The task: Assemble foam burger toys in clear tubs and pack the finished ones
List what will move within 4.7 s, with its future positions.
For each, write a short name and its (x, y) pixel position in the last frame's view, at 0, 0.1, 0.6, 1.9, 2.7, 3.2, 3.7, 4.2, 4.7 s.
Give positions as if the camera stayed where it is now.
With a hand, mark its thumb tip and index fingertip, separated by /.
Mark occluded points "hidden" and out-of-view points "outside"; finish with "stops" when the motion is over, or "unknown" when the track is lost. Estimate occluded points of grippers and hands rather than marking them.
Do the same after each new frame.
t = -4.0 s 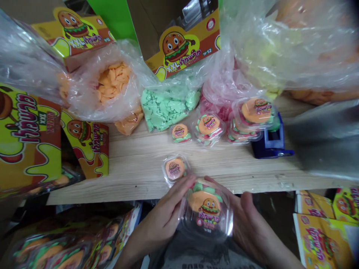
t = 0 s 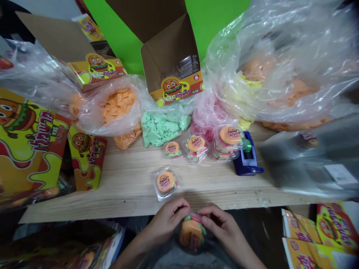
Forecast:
foam burger in clear tub: (192, 232) (194, 229) (198, 197) (191, 185) (194, 186) (199, 187) (198, 187) (198, 187) (197, 178)
left hand: (189, 206)/(189, 215) (190, 206)/(193, 208) (191, 201)/(190, 182) (184, 186)/(180, 171) (186, 185)/(184, 174) (192, 185)/(188, 174) (191, 186)/(186, 174) (192, 186)/(187, 174) (188, 181)/(182, 166)
right hand: (203, 219)/(200, 218) (206, 214)/(202, 214) (263, 166)/(260, 167) (253, 158)/(253, 164) (262, 184)/(262, 191) (267, 188)/(259, 194) (267, 179)/(263, 175) (258, 177)/(255, 180) (210, 194)/(216, 206)

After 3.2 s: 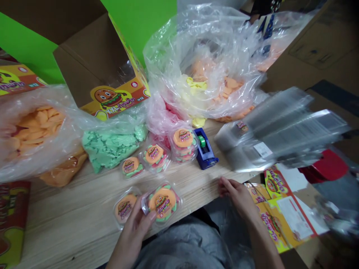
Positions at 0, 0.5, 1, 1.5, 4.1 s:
foam burger in clear tub: (163, 203) (163, 203) (161, 204) (149, 200) hidden
left hand: (152, 207)/(151, 191) (152, 207)/(150, 192) (151, 208)/(150, 192) (135, 212)/(132, 191) unknown
right hand: (223, 178)/(220, 185) (221, 170)/(219, 167) (216, 170)/(215, 173) (166, 213)/(174, 224) (141, 207)/(141, 199)

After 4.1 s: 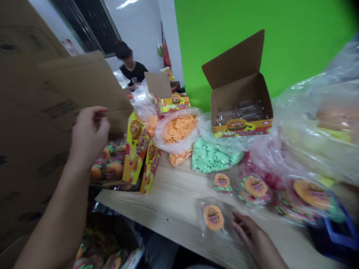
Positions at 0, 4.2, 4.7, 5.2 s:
clear plastic divider tray: hidden hidden (46, 156) (83, 164)
left hand: (116, 123)/(115, 112) (90, 164)/(23, 137) (56, 139)/(61, 123) (103, 144)/(106, 140)
right hand: (235, 225)/(233, 218) (153, 203)/(148, 169) (95, 183)/(87, 175) (92, 178)/(92, 171)

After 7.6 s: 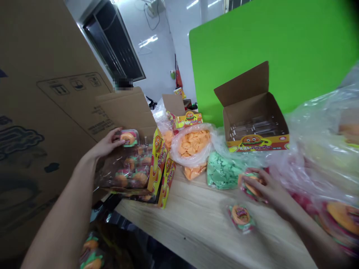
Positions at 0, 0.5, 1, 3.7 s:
foam burger in clear tub: (241, 217) (241, 217) hidden (248, 203)
foam burger in clear tub: (252, 183) (155, 137) hidden (149, 141)
left hand: (128, 137)/(123, 129) (134, 144)/(129, 135) (133, 149)/(127, 137) (137, 156)/(130, 142)
right hand: (244, 176)/(246, 172) (157, 139)/(160, 130) unknown

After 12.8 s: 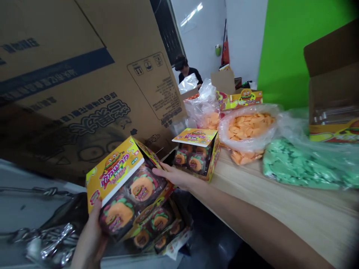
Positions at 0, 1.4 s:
yellow burger display box: (128, 188) (130, 205)
left hand: (104, 199)/(109, 191) (109, 217)/(115, 211)

